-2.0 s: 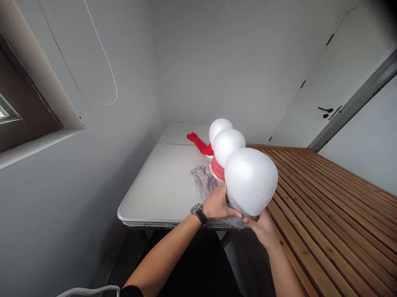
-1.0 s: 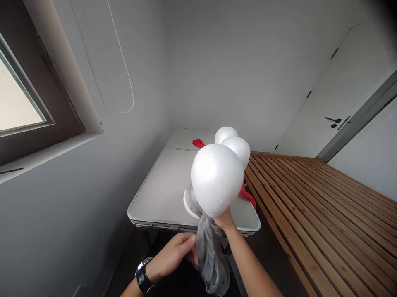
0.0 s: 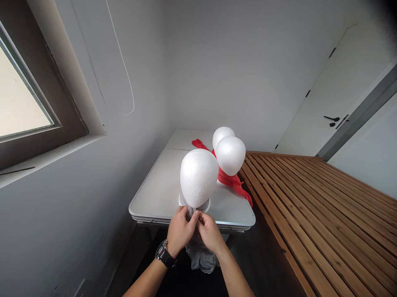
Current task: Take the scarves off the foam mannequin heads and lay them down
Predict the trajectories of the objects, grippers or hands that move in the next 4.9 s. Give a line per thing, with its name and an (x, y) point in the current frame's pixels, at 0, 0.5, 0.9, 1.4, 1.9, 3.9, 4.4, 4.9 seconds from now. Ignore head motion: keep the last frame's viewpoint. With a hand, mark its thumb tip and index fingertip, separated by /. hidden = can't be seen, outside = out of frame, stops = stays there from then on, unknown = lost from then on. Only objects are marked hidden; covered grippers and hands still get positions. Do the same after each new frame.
gray scarf: (200, 247) (201, 243) (198, 244) (194, 230) (190, 217) (220, 229) (230, 233) (210, 170)
left hand: (196, 211)/(194, 216) (196, 211)/(199, 215) (197, 212)/(195, 222) (180, 211)/(180, 217) (183, 208)/(188, 209) (174, 177)/(174, 178) (181, 189)/(174, 178) (206, 218)/(200, 203)
right hand: (194, 214)/(190, 218) (200, 206)/(204, 222) (197, 208)/(199, 220) (212, 202)/(212, 212) (209, 212)/(206, 228) unknown

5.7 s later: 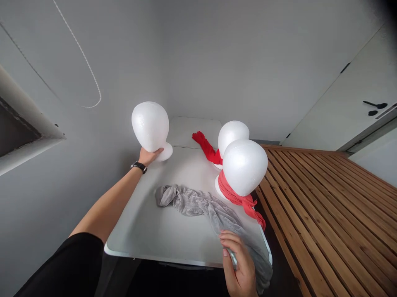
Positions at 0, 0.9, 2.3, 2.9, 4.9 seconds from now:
white foam mannequin head: (151, 130) (156, 138) stops
white foam mannequin head: (243, 168) (244, 169) (199, 225) stops
coral pink scarf: (239, 198) (233, 192) (190, 263) (189, 275) (171, 205)
right hand: (228, 252)/(220, 245) (236, 200)/(252, 187) (193, 272)/(195, 257) (197, 266)/(196, 262) (233, 221)/(236, 218)

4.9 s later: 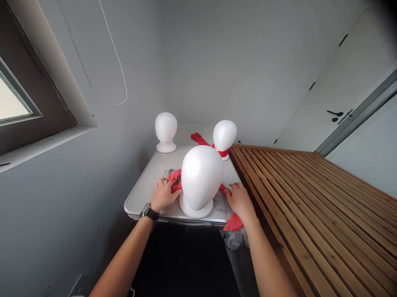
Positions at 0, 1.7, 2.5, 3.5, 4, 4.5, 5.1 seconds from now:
white foam mannequin head: (202, 180) hidden (159, 143) stops
white foam mannequin head: (224, 137) (224, 137) (226, 137) hidden hidden (204, 181) (200, 182)
coral pink scarf: (177, 179) (197, 171) (174, 182) stops
bright red scarf: (202, 141) (202, 141) (205, 146) hidden hidden (199, 242) (193, 224)
right hand: (226, 186)/(228, 185) (222, 190)/(220, 188) (215, 150)/(231, 145) unknown

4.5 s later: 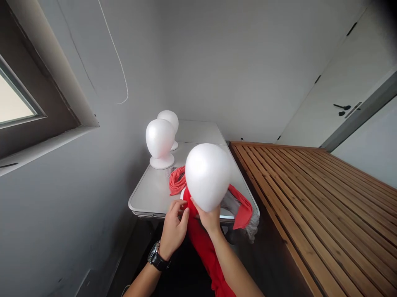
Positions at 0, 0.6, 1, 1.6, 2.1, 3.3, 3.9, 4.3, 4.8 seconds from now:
bright red scarf: (202, 239) (195, 222) (194, 230) (197, 237) (198, 240) (195, 238) (182, 205) (197, 221) (200, 223)
left hand: (187, 208)/(190, 204) (197, 219)/(194, 216) (195, 214)/(193, 221) (200, 216)/(195, 229) (189, 208)/(191, 215) (180, 202)/(185, 206) (168, 198)/(172, 199) (196, 213)/(195, 225) (187, 228)/(190, 231)
right hand: (193, 201)/(203, 188) (197, 218)/(197, 221) (184, 221)/(180, 224) (198, 208)/(196, 227) (205, 206)/(203, 230) (219, 204)/(216, 223) (228, 200)/(230, 214) (205, 223)/(197, 238) (218, 216)/(221, 229)

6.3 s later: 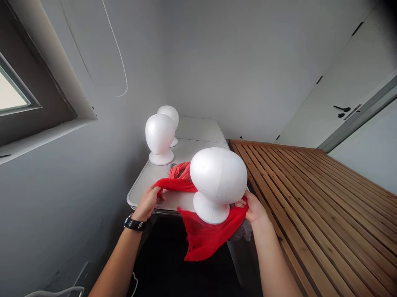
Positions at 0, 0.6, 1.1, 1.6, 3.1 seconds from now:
white foam mannequin head: (217, 181) (217, 181) (217, 181) (212, 185) (145, 160)
bright red scarf: (208, 231) (242, 211) (241, 222) (249, 206) (249, 206)
left hand: (163, 187)/(164, 189) (175, 169)/(177, 163) (182, 178)/(179, 166) (191, 180)/(185, 164) (158, 185)/(141, 174)
right hand: (237, 190)/(243, 195) (233, 166)/(234, 160) (229, 212)/(229, 192) (214, 217)/(218, 197) (187, 235)/(185, 216)

